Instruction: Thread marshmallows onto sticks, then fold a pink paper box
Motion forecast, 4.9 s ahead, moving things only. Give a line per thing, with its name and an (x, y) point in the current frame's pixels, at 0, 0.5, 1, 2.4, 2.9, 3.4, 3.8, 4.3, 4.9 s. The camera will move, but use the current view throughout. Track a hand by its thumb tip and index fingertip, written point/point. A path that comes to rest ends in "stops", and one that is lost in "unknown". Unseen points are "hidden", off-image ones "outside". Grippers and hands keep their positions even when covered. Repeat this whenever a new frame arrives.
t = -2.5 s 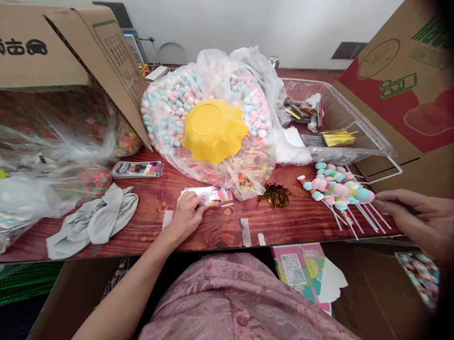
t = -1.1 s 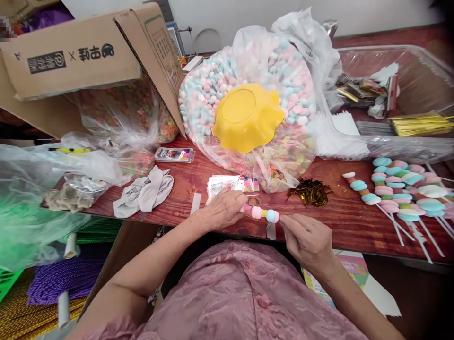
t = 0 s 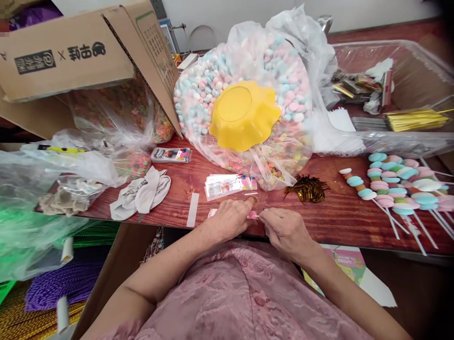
pink and blue marshmallow skewer: (238, 216) (229, 216) (233, 199) hidden (206, 266) (240, 236) (225, 224) (223, 227) (222, 231)
clear printed candy wrapper: (236, 216) (232, 216) (234, 197) hidden (206, 266) (240, 236) (226, 222) (223, 225) (223, 229)
left hand: (249, 218)/(251, 208) (249, 214)/(245, 219) (240, 188)/(239, 194) (259, 238)/(252, 246) (231, 256)/(227, 264) (248, 236)/(250, 241) (237, 211)/(235, 220) (232, 209)/(233, 218) (232, 213)/(232, 222)
right hand: (269, 219)/(264, 225) (274, 210)/(260, 214) (257, 192)/(257, 177) (223, 236)/(209, 231) (245, 254)/(227, 255) (271, 234)/(269, 238) (301, 194)/(302, 199) (301, 202)/(292, 200) (296, 199)/(290, 201)

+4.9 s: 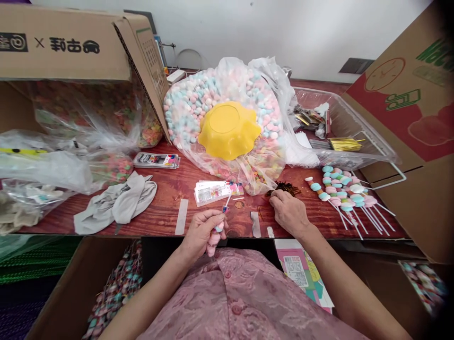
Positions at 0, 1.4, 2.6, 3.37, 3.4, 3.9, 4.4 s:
pink and blue marshmallow skewer: (216, 233) (221, 229) (216, 259) (216, 260) (216, 260) (235, 217) (249, 220)
clear printed candy wrapper: (217, 231) (221, 229) (218, 259) (219, 260) (218, 260) (235, 215) (249, 220)
gold twist tie: (271, 194) (224, 208) (238, 252) (237, 261) (237, 262) hidden hidden
left hand: (226, 215)/(225, 225) (231, 211)/(227, 222) (234, 255)/(238, 255) (233, 267)/(235, 264) (232, 268)/(234, 264) (248, 269)/(242, 282) (227, 197)/(227, 180)
right hand: (275, 202)/(271, 205) (237, 214)/(223, 208) (250, 248)/(235, 251) (248, 259)/(236, 263) (248, 260)/(237, 263) (241, 201)/(243, 210) (232, 209)/(228, 210)

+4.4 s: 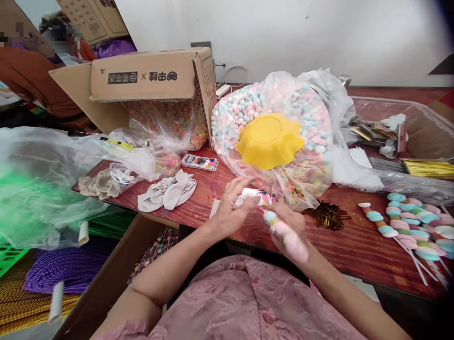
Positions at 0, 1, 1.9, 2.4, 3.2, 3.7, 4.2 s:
pink and blue marshmallow skewer: (282, 231) (154, 264) hidden hidden hidden hidden hidden
clear printed candy wrapper: (282, 231) (154, 264) hidden hidden hidden hidden hidden
white and blue marshmallow skewer: hidden hidden hidden hidden hidden outside (351, 213)
left hand: (264, 203)/(265, 186) (157, 265)/(165, 267) (245, 198)/(248, 200) (246, 201)/(247, 205) (248, 202)/(250, 205) (248, 202)/(246, 205) (246, 201)/(246, 204)
right hand: (266, 216)/(261, 216) (250, 236)/(246, 232) (420, 254)/(416, 255) (413, 248)/(410, 248) (452, 251)/(449, 256) (450, 250)/(447, 251) (353, 237)/(347, 235)

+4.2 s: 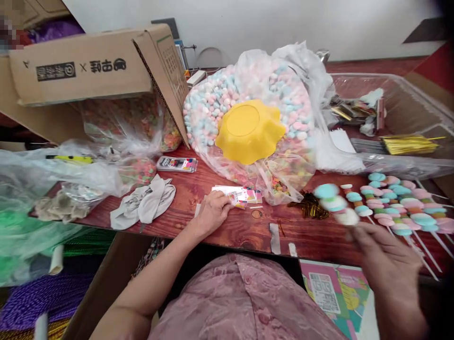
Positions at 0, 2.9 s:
white and blue marshmallow skewer: (336, 204) (439, 191)
right hand: (338, 231)/(333, 227) outside

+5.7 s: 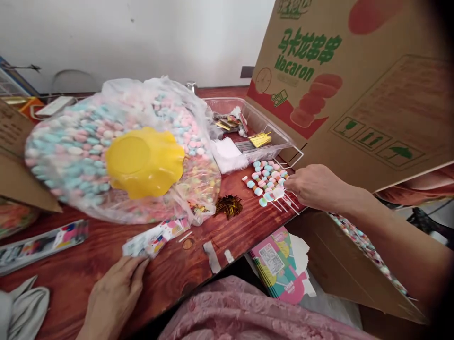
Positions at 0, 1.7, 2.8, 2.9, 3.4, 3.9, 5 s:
white and blue marshmallow skewer: (273, 194) (278, 202) (187, 259) (184, 263) (176, 271) (174, 267) (216, 224)
clear printed candy wrapper: (145, 248) hidden (117, 295) (117, 295) (117, 295) (117, 295) (135, 272)
right hand: (297, 189)/(296, 195) (286, 220)/(280, 222) (222, 268)/(220, 267) (220, 275)/(218, 274) (209, 288)/(206, 291) (206, 280)/(200, 282) (233, 248)/(233, 245)

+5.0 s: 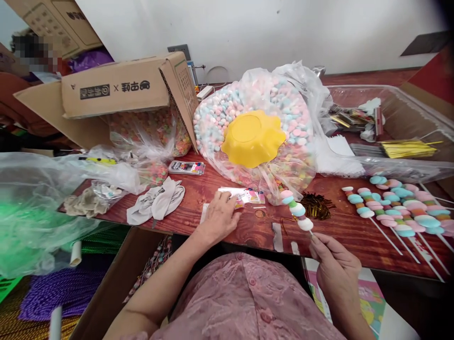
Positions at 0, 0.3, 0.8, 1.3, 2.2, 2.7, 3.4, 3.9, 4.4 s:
white and blue marshmallow skewer: (297, 210) (268, 219) (264, 208) (265, 215) (259, 222) (260, 223) (249, 228) (263, 225) (256, 225)
clear printed candy wrapper: (226, 205) (221, 205) (225, 206) (227, 208) (227, 217) (229, 221) (228, 224) (244, 221) (231, 216)
left hand: (235, 210)/(237, 200) (227, 212)/(227, 209) (227, 209)/(229, 214) (232, 213)/(233, 213) (233, 222)/(238, 225) (242, 230)/(243, 222) (247, 229)/(242, 231) (259, 231)/(269, 214) (237, 218)/(236, 219)
right hand: (311, 238)/(308, 237) (295, 239)/(290, 237) (288, 224)/(283, 224) (291, 232)/(286, 231) (293, 226)/(283, 225) (288, 232)/(284, 238) (278, 238)/(274, 242) (286, 238)/(281, 245) (283, 244)/(277, 248)

